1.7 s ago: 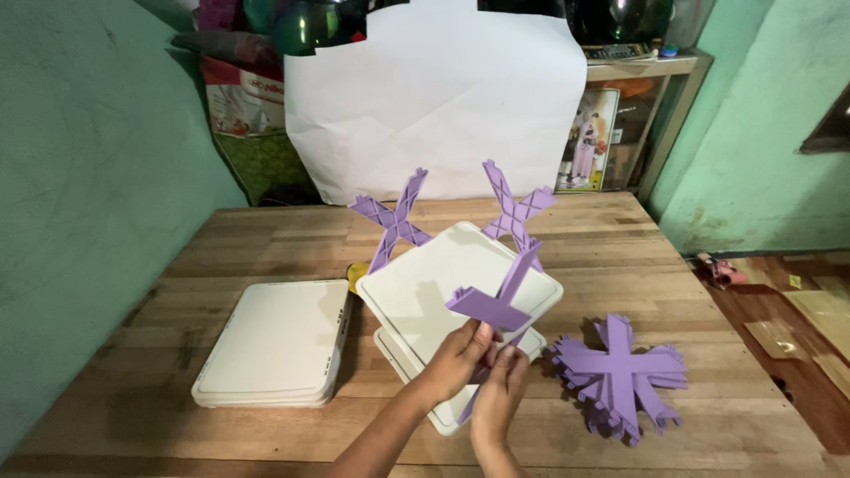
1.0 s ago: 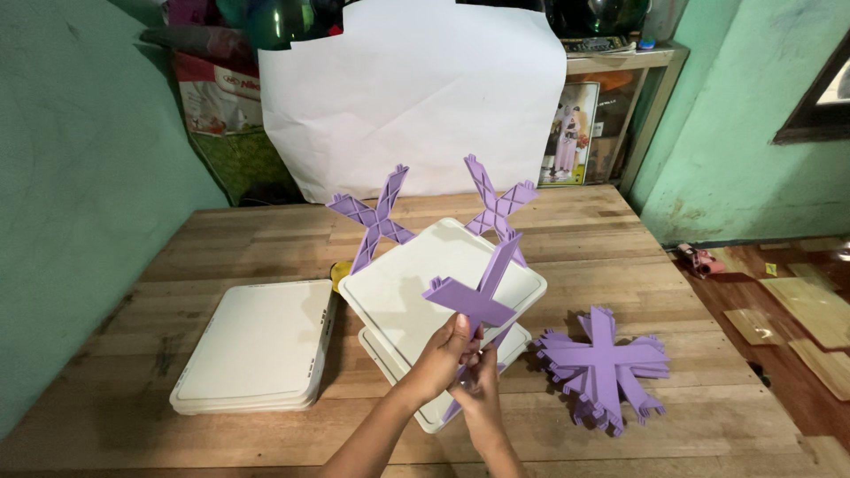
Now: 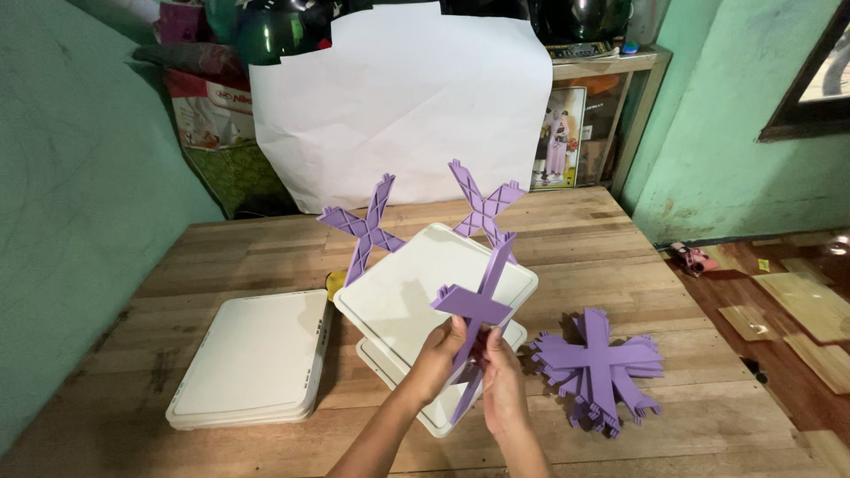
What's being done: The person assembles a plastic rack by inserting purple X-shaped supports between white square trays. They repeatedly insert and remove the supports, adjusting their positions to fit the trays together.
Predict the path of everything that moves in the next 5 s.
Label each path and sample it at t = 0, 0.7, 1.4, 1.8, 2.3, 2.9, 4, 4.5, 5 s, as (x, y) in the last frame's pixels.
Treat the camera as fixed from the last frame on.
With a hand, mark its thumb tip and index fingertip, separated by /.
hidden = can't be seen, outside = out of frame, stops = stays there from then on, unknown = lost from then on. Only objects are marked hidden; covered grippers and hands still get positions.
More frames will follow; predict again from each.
white tray rack assembly: (433, 301) (436, 301) (415, 327) (386, 331) (373, 340) (378, 352) (377, 350) (349, 357) (354, 356)
purple X-shaped support: (478, 308) (481, 307) (407, 336) (377, 346) (380, 353) (365, 363) (375, 355) (314, 363) (347, 352)
left hand: (457, 314)/(487, 333) (470, 314)/(484, 333) (383, 333)/(407, 357) (344, 343)/(364, 350) (341, 399)/(312, 370) (320, 370)/(349, 372) (325, 372)/(346, 370) (289, 352)/(318, 355) (352, 414)/(351, 414)
right hand: (500, 331)/(474, 326) (486, 345)/(477, 336) (431, 380)/(411, 375) (444, 375)/(441, 377) (388, 384)/(410, 368) (321, 408)/(305, 389) (327, 424)/(334, 400) (341, 411)/(358, 399) (355, 422)/(362, 380)

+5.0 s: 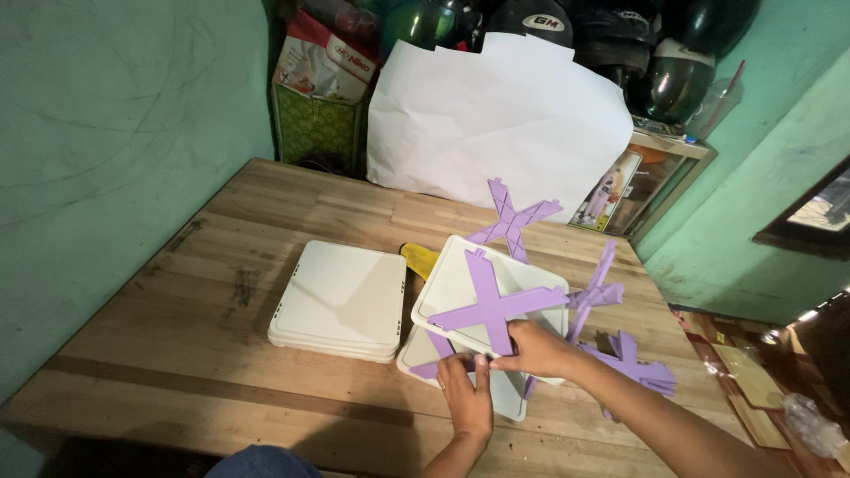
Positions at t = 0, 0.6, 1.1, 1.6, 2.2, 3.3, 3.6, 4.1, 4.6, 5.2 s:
white tray rack assembly: (487, 316) (484, 316) (487, 316) (488, 316) (489, 309) (501, 307) (500, 306) (520, 299) (532, 304) (541, 301)
purple X-shaped support: (493, 311) (494, 314) (499, 315) (500, 312) (495, 312) (494, 313) (492, 314) (509, 304) (552, 303) (515, 300)
left hand: (483, 361)/(471, 362) (486, 347)/(493, 361) (489, 344)/(492, 360) (490, 342)/(496, 359) (487, 352)/(469, 348) (513, 345)/(510, 337) (511, 347)/(508, 337) (514, 350)/(509, 328) (591, 352)/(601, 341) (544, 339)/(540, 336)
right hand: (496, 366)/(497, 336) (492, 362)/(490, 339) (501, 363)/(496, 356) (502, 362)/(501, 360) (499, 356)/(507, 335) (500, 358)/(495, 346) (499, 359)/(499, 349) (521, 344)/(532, 332) (567, 353)/(549, 346) (578, 329)/(546, 322)

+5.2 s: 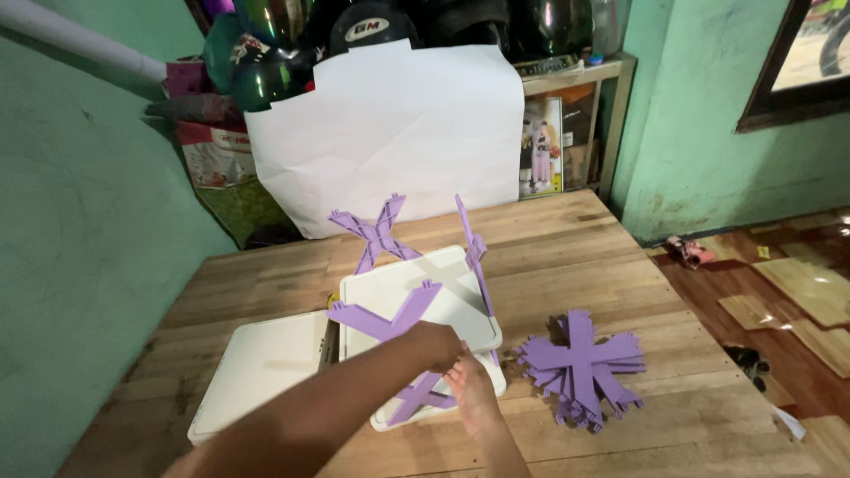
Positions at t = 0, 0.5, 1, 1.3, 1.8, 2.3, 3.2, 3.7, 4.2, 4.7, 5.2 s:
white tray rack assembly: (420, 327) (412, 333) (409, 328) (407, 329) (405, 328) (404, 333) (404, 336) (404, 336) (401, 335) stops
purple X-shaped support: (396, 335) (386, 337) (384, 335) (385, 334) (381, 332) (349, 280) (415, 310) (597, 309) (583, 351) stops
left hand: (438, 366)/(439, 361) (427, 374)/(426, 369) (427, 374)/(432, 368) (425, 374)/(439, 370) (425, 369)/(438, 366) (418, 349)/(416, 319) (468, 373)/(499, 331) (550, 376)/(559, 352) (483, 348)/(467, 318) (482, 354)/(469, 336) (454, 369)/(469, 353)
right hand: (467, 343)/(445, 343) (460, 352)/(442, 356) (456, 355)/(440, 359) (454, 354)/(435, 359) (450, 356)/(434, 349) (457, 350)/(442, 355) (498, 350)/(489, 347) (650, 376)/(641, 374) (617, 401)/(613, 399) (608, 399)/(608, 400) (632, 386)/(638, 384)

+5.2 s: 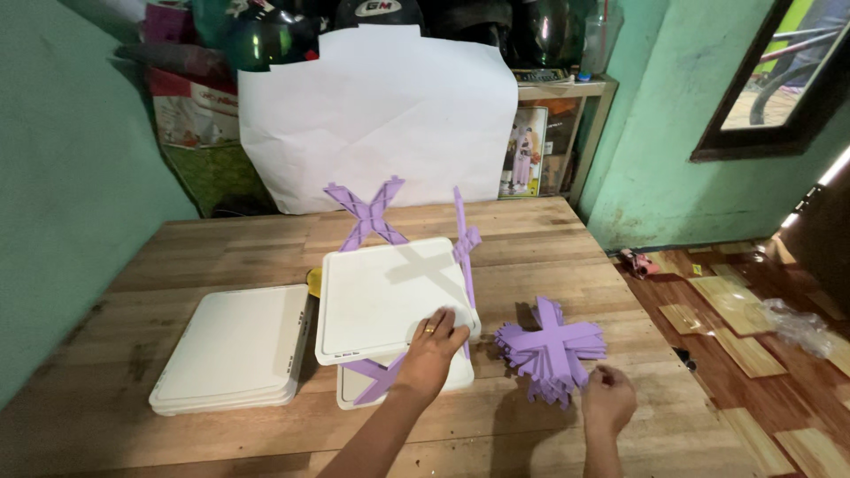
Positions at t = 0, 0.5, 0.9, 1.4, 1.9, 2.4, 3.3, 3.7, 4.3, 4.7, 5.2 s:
white tray rack assembly: (397, 311) (376, 341) (374, 352) (398, 325) (388, 328) (388, 327) (377, 332) (380, 328) (352, 333) stops
purple X-shaped support: (465, 244) (465, 244) (455, 319) (409, 335) (408, 343) (408, 342) (399, 344) (401, 338) (400, 335) (395, 336) (399, 330)
left hand: (445, 344)/(460, 331) (389, 397)/(423, 369) (376, 403)/(397, 399) (331, 355)/(357, 341) (386, 383)/(365, 357) (395, 360)/(363, 342) (361, 377)/(328, 349) (352, 355)/(357, 363) (351, 359)/(359, 359) stops
right hand: (595, 370)/(600, 368) (501, 337)/(502, 322) (456, 336)/(467, 308) (406, 350)/(430, 338) (426, 366)/(453, 346) (424, 358)/(443, 337) (418, 369)/(437, 339) (384, 381)/(367, 362) (374, 388)/(384, 373) stops

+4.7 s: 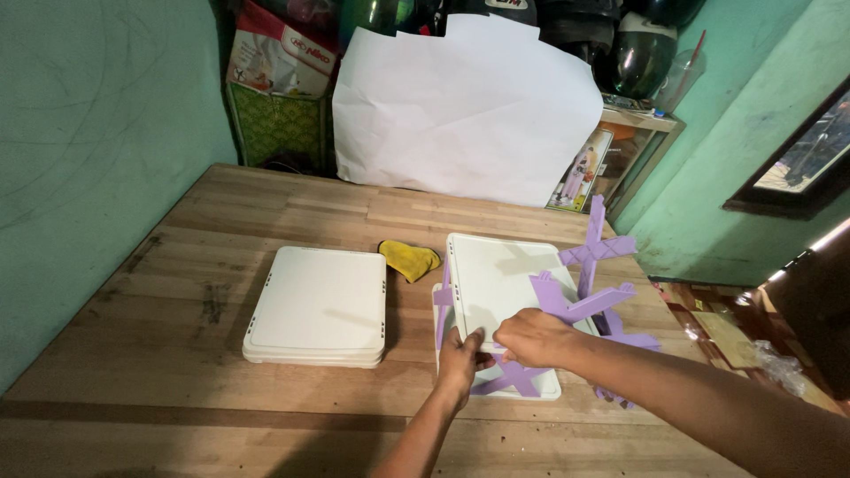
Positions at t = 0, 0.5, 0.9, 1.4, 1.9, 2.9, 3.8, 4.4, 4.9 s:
white tray rack assembly: (509, 307) (508, 306) (507, 304) (495, 299) (494, 298) (479, 292) (485, 287) stops
purple X-shaped support: (563, 315) (574, 309) (564, 314) (518, 307) (519, 307) (496, 291) (493, 294) (483, 288) (514, 272)
left hand: (480, 330)/(480, 333) (480, 332)/(482, 331) (472, 329)/(471, 327) (418, 312)/(421, 327) (522, 377)/(499, 347) (495, 345)/(488, 336) (500, 344)/(492, 340) (503, 343)/(494, 328) (498, 341)/(492, 332)
right hand: (506, 365)/(516, 348) (514, 364)/(521, 348) (514, 356)/(502, 334) (556, 356)/(542, 341) (525, 358)/(512, 334) (531, 356)/(513, 332) (497, 302)/(486, 317) (476, 295)/(482, 320) (510, 280)/(507, 305)

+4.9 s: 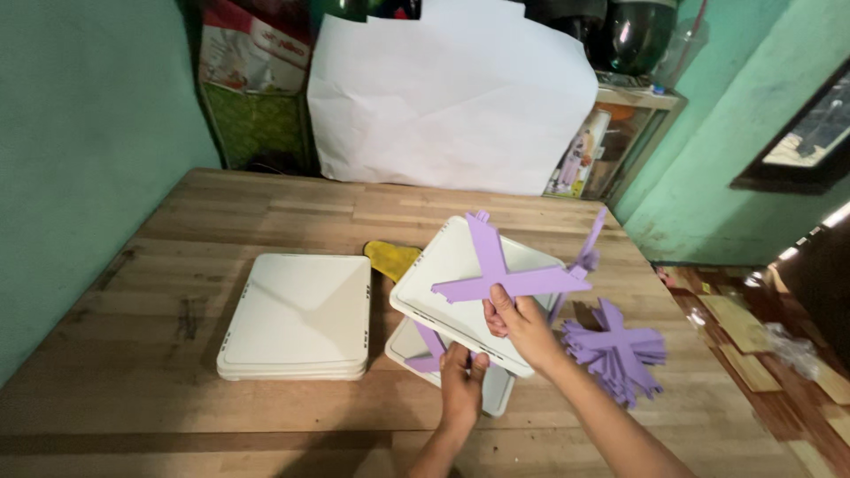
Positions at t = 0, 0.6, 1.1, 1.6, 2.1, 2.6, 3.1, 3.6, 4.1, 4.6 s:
white tray rack assembly: (474, 301) (471, 296) (480, 295) (479, 297) (473, 298) (485, 315) (496, 315) (493, 315) (477, 318) (463, 319)
purple X-shaped support: (498, 284) (656, 301) (655, 342) (627, 341) (624, 341) (626, 347) stops
purple X-shaped support: (584, 260) (584, 260) (584, 260) (584, 260) (584, 260) (584, 260) (528, 329) (544, 332) (526, 328) (529, 326)
left hand: (488, 356)/(481, 345) (456, 332)/(455, 334) (464, 327)/(451, 321) (461, 327)/(443, 310) (454, 329)/(436, 310) (422, 316)/(411, 300) (488, 347)/(467, 327) (478, 375)/(455, 332) (474, 384)/(445, 309) (472, 384)/(439, 307)
right hand: (494, 293)/(493, 319) (657, 301)/(623, 323) (640, 357)/(635, 351) (623, 357)/(632, 353) (636, 353)/(640, 350) (589, 320)/(582, 311) (524, 349)/(542, 329) (514, 373)/(516, 345) (477, 373)/(470, 351) (477, 373)/(487, 363)

